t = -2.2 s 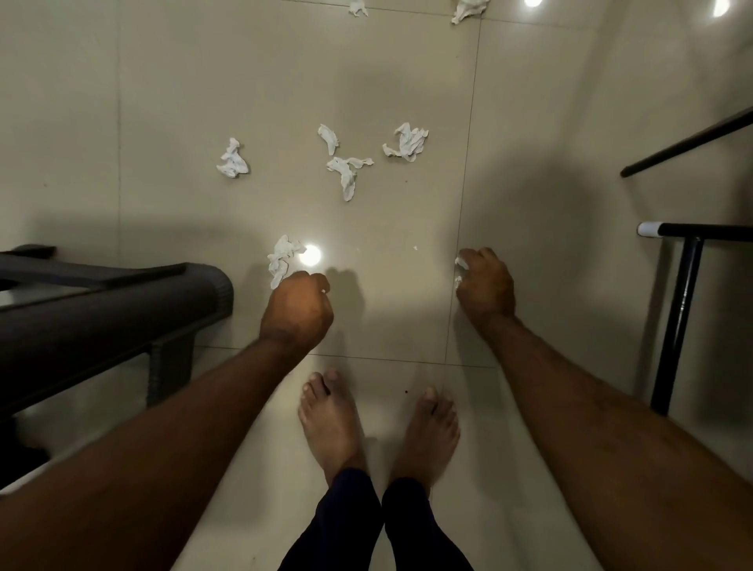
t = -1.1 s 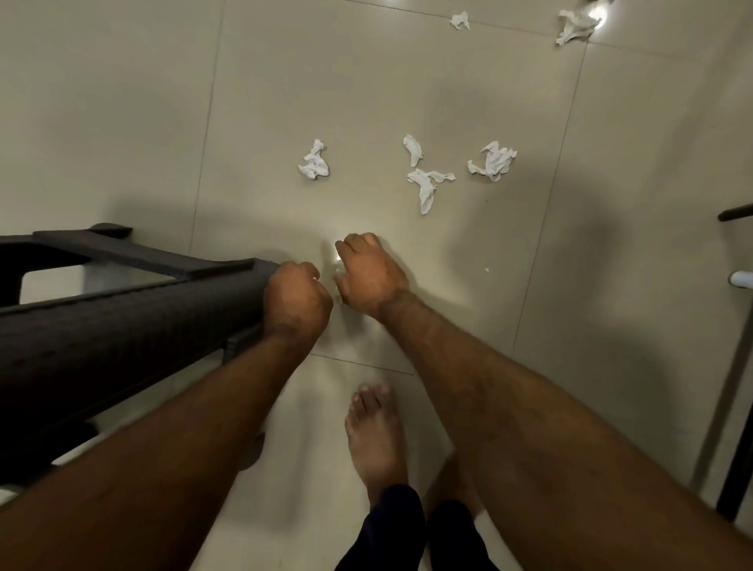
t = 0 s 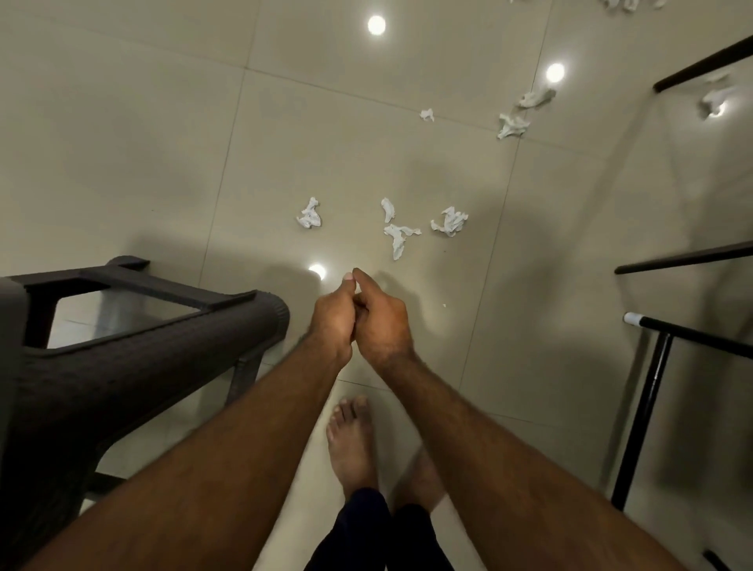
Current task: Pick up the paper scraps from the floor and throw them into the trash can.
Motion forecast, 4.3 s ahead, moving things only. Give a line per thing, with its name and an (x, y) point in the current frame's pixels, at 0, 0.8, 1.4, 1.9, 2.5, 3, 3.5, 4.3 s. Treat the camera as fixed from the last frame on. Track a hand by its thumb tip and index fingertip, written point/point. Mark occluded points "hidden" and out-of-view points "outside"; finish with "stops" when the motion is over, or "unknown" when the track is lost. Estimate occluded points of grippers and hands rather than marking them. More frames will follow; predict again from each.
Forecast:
Y-shaped white paper scrap: (399, 238) (399, 238) (399, 238) (399, 238) (380, 232) (362, 223) hidden hidden
crumpled white paper scrap: (308, 214) (308, 214) (308, 214) (308, 214) (308, 214) (308, 214) (326, 215) (356, 215)
left hand: (348, 279)/(367, 296) (366, 254)/(368, 260) (342, 236)/(344, 246) (336, 234)/(340, 247) (318, 236)/(321, 246) (297, 232)/(302, 243) (272, 218)/(278, 234) (316, 193)/(332, 214)
right hand: (351, 285)/(343, 298) (438, 248)/(437, 230) (448, 226)/(441, 214) (410, 230)/(404, 224) (392, 236)/(384, 227) (378, 222)/(367, 217) (304, 220)/(297, 216) (363, 216)/(357, 203)

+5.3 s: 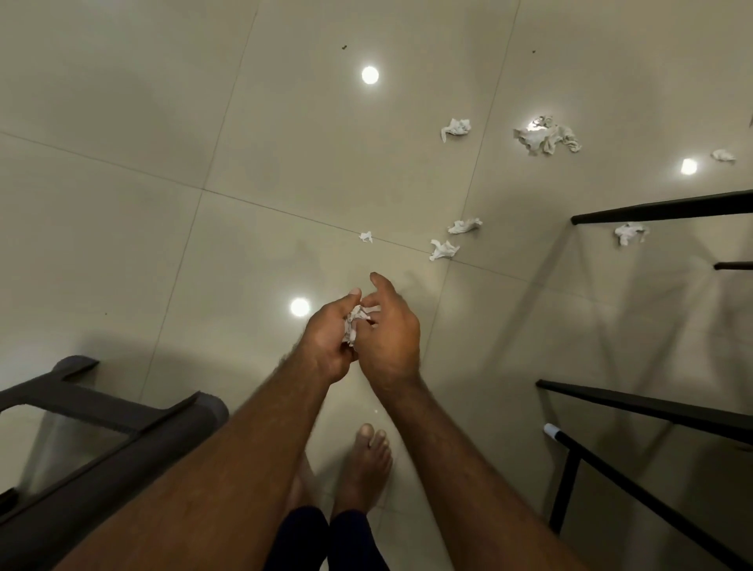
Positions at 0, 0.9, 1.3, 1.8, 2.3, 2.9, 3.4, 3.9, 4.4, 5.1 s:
jagged white paper scrap: (444, 250) (444, 250) (434, 243) (449, 237) (452, 246) (455, 258) (433, 249) (453, 265) (459, 198) hidden
elongated white paper scrap: (465, 226) (465, 226) (465, 226) (468, 223) (444, 245) hidden hidden hidden hidden hidden
wad of white paper scraps: (355, 323) (377, 254) (377, 246) (375, 242) (371, 233) (332, 225) (339, 228) (364, 230) (436, 228) (434, 205)
left hand: (361, 292)/(375, 305) (390, 197)/(387, 243) (384, 208)/(383, 235) (380, 207)/(379, 232) (374, 194)/(376, 221) (331, 186)/(336, 213) (340, 189)/(344, 214) (370, 192)/(371, 219) (439, 198)/(453, 213) (451, 170)/(445, 197)
right hand: (365, 315)/(377, 273) (433, 276)/(435, 263) (436, 249)/(438, 237) (458, 239)/(451, 228) (454, 246)/(448, 241) (364, 249)/(359, 247) (445, 258)/(441, 257) (463, 274)/(457, 269) (454, 204)/(453, 195) (461, 232)/(477, 222)

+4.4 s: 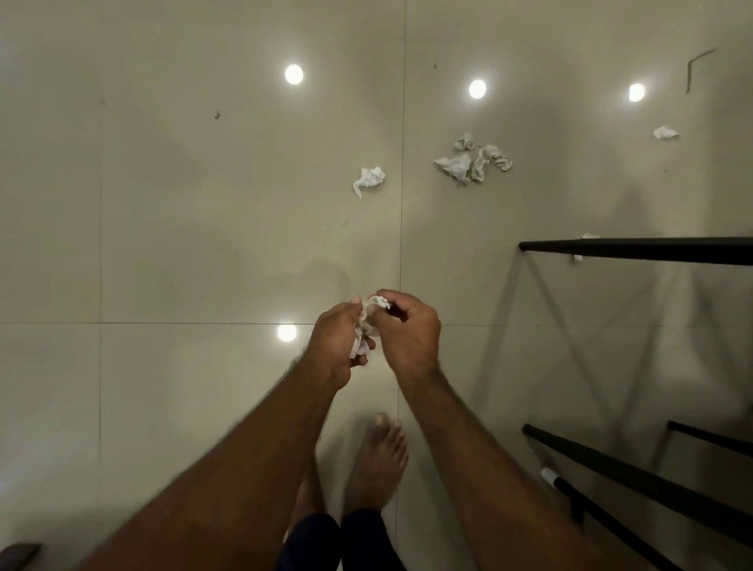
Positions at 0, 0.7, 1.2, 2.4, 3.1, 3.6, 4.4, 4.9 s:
white paper scrap with a tail: (369, 179) (369, 179) (369, 179) hidden (385, 176) hidden hidden hidden
clump of crumpled paper scraps: (465, 162) (465, 162) (465, 162) (465, 162) (465, 162) (465, 162) (465, 162) (447, 162)
wad of white paper scraps: (362, 334) (349, 318) (321, 267) (317, 192) (385, 178) (416, 147) (402, 148) (407, 138)
left hand: (357, 296)/(378, 312) (360, 270)/(361, 302) (328, 225)/(328, 252) (327, 150)/(325, 179) (383, 132)/(399, 157) (431, 119)/(420, 130) (418, 123)/(405, 136) (422, 110)/(411, 126)
right hand: (373, 309)/(368, 302) (393, 331)/(409, 309) (414, 347)/(410, 331) (377, 184)/(367, 182) (387, 160)/(407, 142) (477, 157)/(472, 134) (489, 161)/(484, 158) (446, 166)/(450, 146)

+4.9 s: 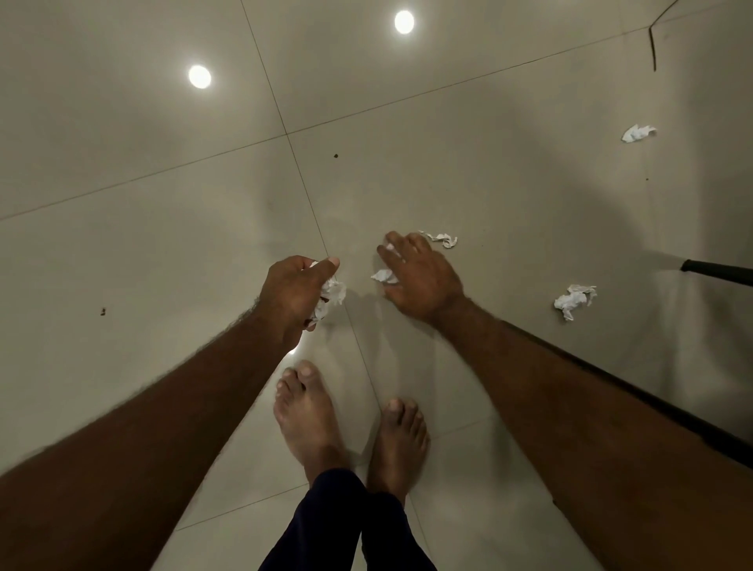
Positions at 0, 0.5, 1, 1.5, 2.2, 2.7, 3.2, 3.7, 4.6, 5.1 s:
clump of crumpled paper scraps: (388, 266) (383, 282) (380, 285) hidden hidden hidden hidden hidden hidden hidden
thin twisted paper scrap: (441, 239) (441, 239) (441, 239) (441, 239) hidden hidden (527, 157) hidden hidden hidden
crumpled white paper scrap: (574, 300) (574, 300) (574, 300) (574, 300) (574, 300) (574, 300) (574, 300) (574, 300) (574, 300) (558, 285)
wad of white paper scraps: (328, 298) (335, 302) (372, 299) (382, 272) (360, 228) (418, 183) (483, 13) outside (526, 81) (525, 72)
left hand: (334, 257)/(328, 277) (342, 263)/(338, 281) (384, 268)/(393, 276) (402, 244)/(397, 238) (376, 203)/(375, 205) (442, 153)/(437, 153) (510, 13)/(511, 11) outside (546, 89)/(544, 87) (545, 79)/(542, 79)
right hand: (388, 282)/(385, 249) (396, 287)/(389, 282) (386, 295)/(402, 248) (427, 280)/(433, 231) (431, 242)/(422, 232) (476, 232)/(462, 225) (548, 163)/(530, 157) (583, 200)/(573, 192) (563, 284)/(580, 279) (561, 286)/(568, 279)

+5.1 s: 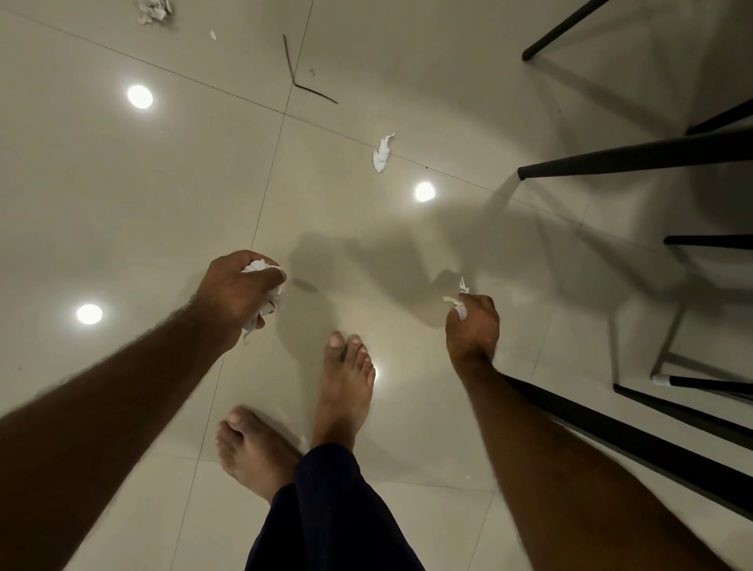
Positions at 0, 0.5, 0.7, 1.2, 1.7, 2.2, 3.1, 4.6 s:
crumpled white paper scrap: (459, 301) (465, 283) (461, 285) (459, 279) (396, 271) (291, 205) hidden hidden
small pointed white paper scrap: (382, 153) (382, 153) (382, 153) (382, 153) (382, 153) (382, 153) (382, 153) (273, 62)
wad of white paper scraps: (265, 294) (269, 296) (266, 297) (276, 302) (309, 294) (279, 235) (210, 53) (229, 76)
left hand: (281, 275)/(279, 279) (284, 278)/(283, 281) (280, 279)/(278, 281) (292, 279)/(289, 282) (321, 272)/(319, 276) (291, 194)/(298, 192) (224, 45)/(229, 37) (245, 42)/(237, 55)
right hand: (460, 312)/(460, 296) (454, 299)/(451, 278) (456, 294)/(456, 278) (468, 291)/(463, 271) (386, 272)/(421, 244) (291, 208)/(322, 161) (353, 134)/(369, 98) (265, 66)/(296, 36)

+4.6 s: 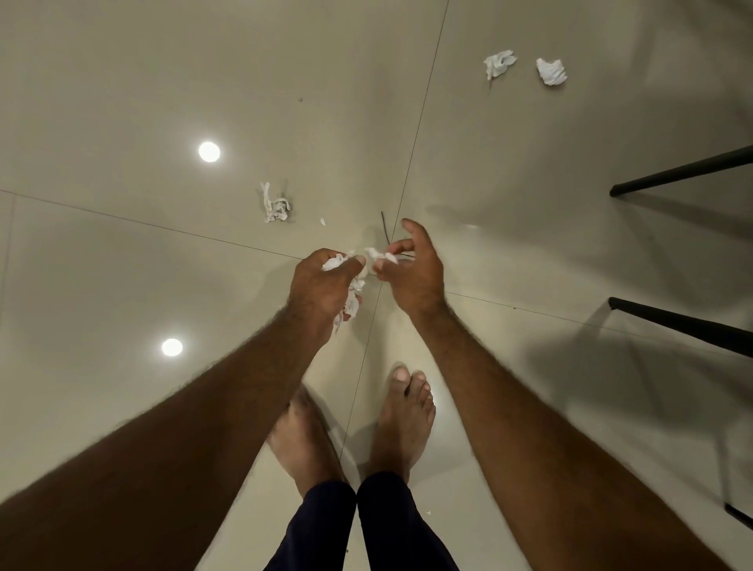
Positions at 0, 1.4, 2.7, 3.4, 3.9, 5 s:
thin bent dark stick: (387, 239) hidden hidden hidden (330, 264) (326, 244)
ragged off-white paper scrap: (274, 205) (274, 205) (306, 216) (354, 262) (341, 238) (336, 222)
wad of white paper scraps: (349, 290) (276, 273) (293, 257) (331, 292) (302, 258) (302, 221)
left hand: (363, 260)/(355, 268) (281, 278)/(281, 267) (302, 234)/(299, 232) (345, 272)/(344, 256) (322, 241)/(317, 227) (317, 213)/(314, 202)
right hand: (375, 263)/(399, 228) (358, 229)/(331, 212) (294, 225)/(324, 188) (355, 273)/(367, 222) (366, 231)/(359, 190) (352, 212)/(359, 185)

